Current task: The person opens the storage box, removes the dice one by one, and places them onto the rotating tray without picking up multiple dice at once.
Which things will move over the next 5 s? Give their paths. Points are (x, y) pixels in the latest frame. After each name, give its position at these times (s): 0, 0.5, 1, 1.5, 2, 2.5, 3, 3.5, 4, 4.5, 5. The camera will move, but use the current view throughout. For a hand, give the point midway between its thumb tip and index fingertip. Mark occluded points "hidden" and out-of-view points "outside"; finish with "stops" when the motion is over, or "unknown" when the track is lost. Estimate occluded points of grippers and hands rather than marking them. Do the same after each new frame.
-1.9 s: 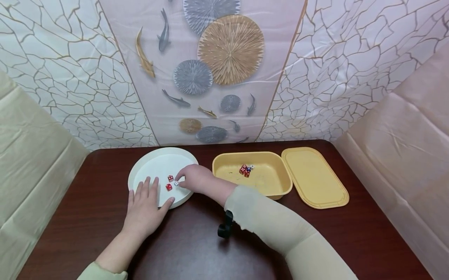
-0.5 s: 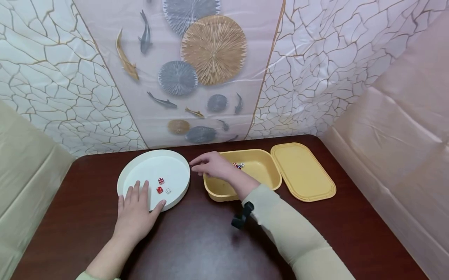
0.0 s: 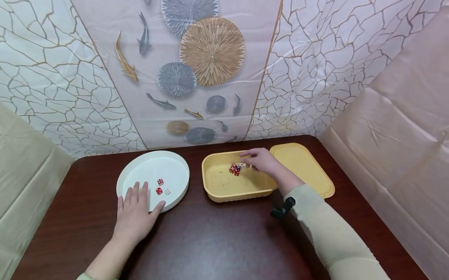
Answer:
white die: (241, 165) (241, 165) (241, 165) (241, 165) (241, 165) (242, 166) (239, 161) (215, 157) (183, 163) (169, 171) (169, 180)
right hand: (244, 158) (248, 161) (246, 164) (247, 165) (246, 168) (247, 166) (243, 160) (219, 157) (189, 164) (175, 171) (176, 180)

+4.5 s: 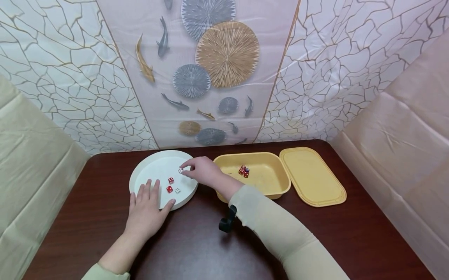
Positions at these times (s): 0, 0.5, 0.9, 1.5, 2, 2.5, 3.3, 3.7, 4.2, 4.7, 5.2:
white die: (180, 170) (180, 179) (180, 181) stops
red die: (246, 175) (246, 175) (246, 175) (246, 175) (246, 175) (246, 175) (247, 175) (247, 175) (248, 176) (247, 174) (240, 166)
right hand: (186, 171) (186, 180) (185, 180) (191, 170) (227, 163) (255, 163) (251, 175) (251, 175) (251, 176) (250, 175) (244, 167)

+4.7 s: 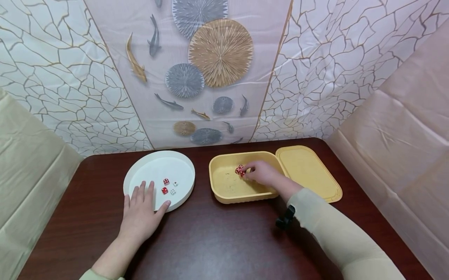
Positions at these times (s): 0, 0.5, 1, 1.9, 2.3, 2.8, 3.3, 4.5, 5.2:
red die: (243, 173) (236, 166) (207, 161) (175, 173) (178, 178) stops
right hand: (246, 175) (240, 167) (212, 161) (181, 174) (184, 178) (183, 175) (195, 166) (249, 166) (249, 169)

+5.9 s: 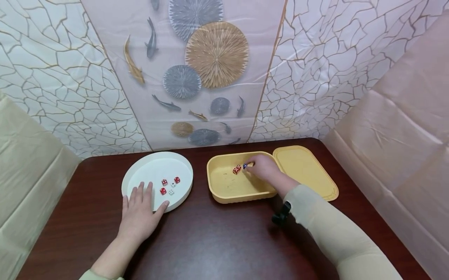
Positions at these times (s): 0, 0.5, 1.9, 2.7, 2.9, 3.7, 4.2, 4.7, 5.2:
blue die: (245, 166) (217, 157) (180, 172) (182, 176) stops
right hand: (248, 166) (221, 159) (186, 171) (185, 166) (191, 160) (252, 157) (244, 166) (241, 170) (240, 171)

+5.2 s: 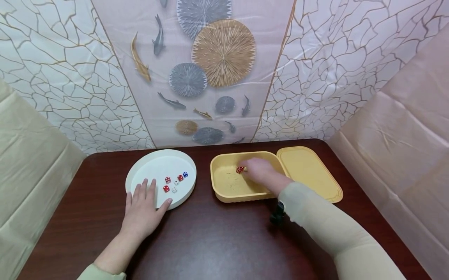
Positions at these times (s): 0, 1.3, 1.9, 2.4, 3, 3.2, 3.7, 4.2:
red die: (239, 170) (235, 165) (220, 157) (188, 154) (183, 166) stops
right hand: (244, 171) (239, 165) (224, 158) (192, 155) (188, 166) (191, 165) (187, 163) (197, 156)

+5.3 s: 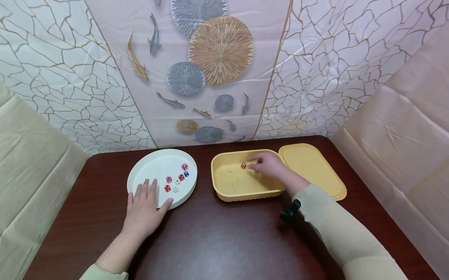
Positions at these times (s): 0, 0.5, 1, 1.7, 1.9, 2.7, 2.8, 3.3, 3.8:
red die: (243, 166) (243, 165) (242, 166) (243, 164) (242, 161) (213, 152) (206, 151) (182, 156) (175, 167)
right hand: (252, 163) (248, 166) (246, 167) (245, 165) (245, 163) (217, 152) (210, 152) (187, 156) (180, 167)

